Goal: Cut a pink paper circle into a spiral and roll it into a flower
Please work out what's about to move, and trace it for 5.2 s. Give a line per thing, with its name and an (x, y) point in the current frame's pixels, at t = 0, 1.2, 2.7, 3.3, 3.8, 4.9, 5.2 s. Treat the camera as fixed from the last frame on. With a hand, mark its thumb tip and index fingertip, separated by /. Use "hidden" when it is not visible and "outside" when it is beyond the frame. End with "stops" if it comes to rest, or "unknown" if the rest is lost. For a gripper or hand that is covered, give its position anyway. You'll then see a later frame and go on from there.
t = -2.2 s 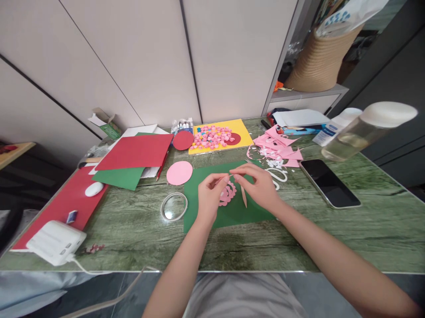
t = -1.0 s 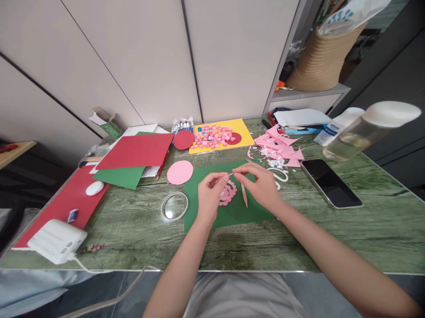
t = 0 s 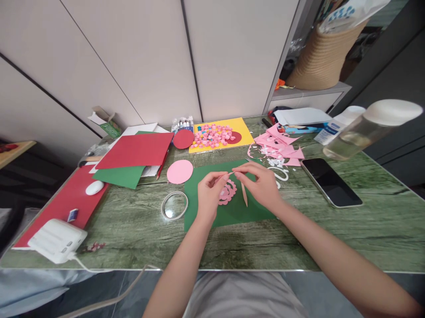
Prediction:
left hand: (228, 176)/(228, 175) (227, 177)/(227, 175) (233, 181)/(235, 181) (235, 190)/(236, 183) (230, 185)/(233, 177) (241, 188)/(239, 188) (239, 189)/(238, 190)
right hand: (237, 173)/(232, 172) (237, 176)/(232, 176) (235, 179)/(241, 181) (235, 182)/(237, 179) (235, 178)/(240, 180) (239, 185)/(244, 185) (240, 186)/(244, 186)

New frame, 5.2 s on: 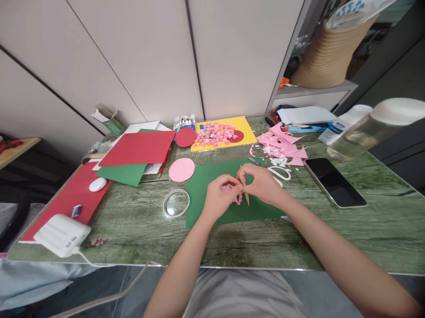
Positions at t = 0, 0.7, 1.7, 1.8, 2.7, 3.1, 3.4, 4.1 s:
pink scalloped paper spiral: (232, 190) (234, 191) (233, 191) (233, 191) (236, 192) stops
left hand: (242, 187)/(241, 189) (234, 180)/(236, 181) (233, 179)/(235, 176) (234, 179)/(235, 176) (241, 184)/(241, 181) (244, 187)/(243, 184) (246, 190)/(246, 185) (248, 192)/(250, 187)
right hand: (242, 185)/(246, 185) (240, 178)/(235, 178) (240, 174)/(237, 174) (239, 174)/(238, 176) (241, 179)/(245, 181) (244, 181)/(253, 181) (245, 183)/(254, 181) (246, 184)/(254, 182)

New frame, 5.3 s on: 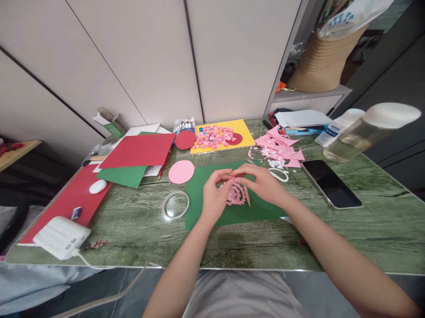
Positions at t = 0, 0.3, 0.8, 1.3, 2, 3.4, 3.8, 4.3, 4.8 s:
right hand: (237, 179)/(232, 178) (236, 178)/(231, 177) (239, 178)/(229, 175) (237, 180)/(235, 180) (235, 183)/(232, 183) (238, 184)/(241, 186) (237, 182)/(236, 184) (235, 182)/(228, 182) (237, 180)/(237, 184)

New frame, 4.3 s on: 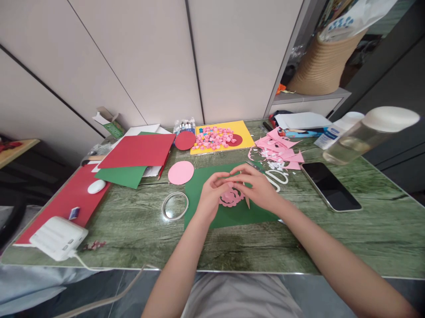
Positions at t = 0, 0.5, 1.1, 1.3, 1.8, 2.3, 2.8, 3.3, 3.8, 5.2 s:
right hand: (235, 184)/(227, 184) (237, 182)/(237, 185) (238, 186)/(241, 188) (236, 184)/(237, 186) (235, 184)/(232, 183) (236, 181)/(233, 183) (237, 186)/(242, 188) (237, 186)/(239, 188) (236, 184)/(230, 186) (235, 185)/(236, 185)

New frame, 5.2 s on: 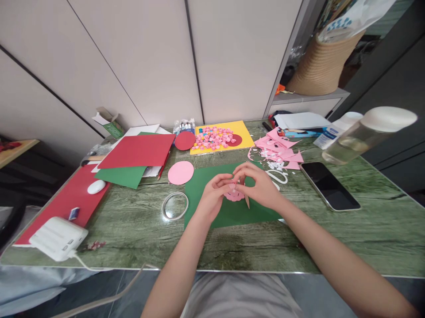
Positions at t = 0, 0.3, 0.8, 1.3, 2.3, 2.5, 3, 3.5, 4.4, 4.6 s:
right hand: (235, 185)/(235, 185) (235, 183)/(226, 183) (235, 182)/(235, 185) (235, 185)/(238, 187) (235, 183)/(235, 187) (236, 183)/(239, 187) (237, 185)/(239, 187) (235, 183)/(228, 185) (238, 186)/(240, 188) (236, 187)/(240, 188)

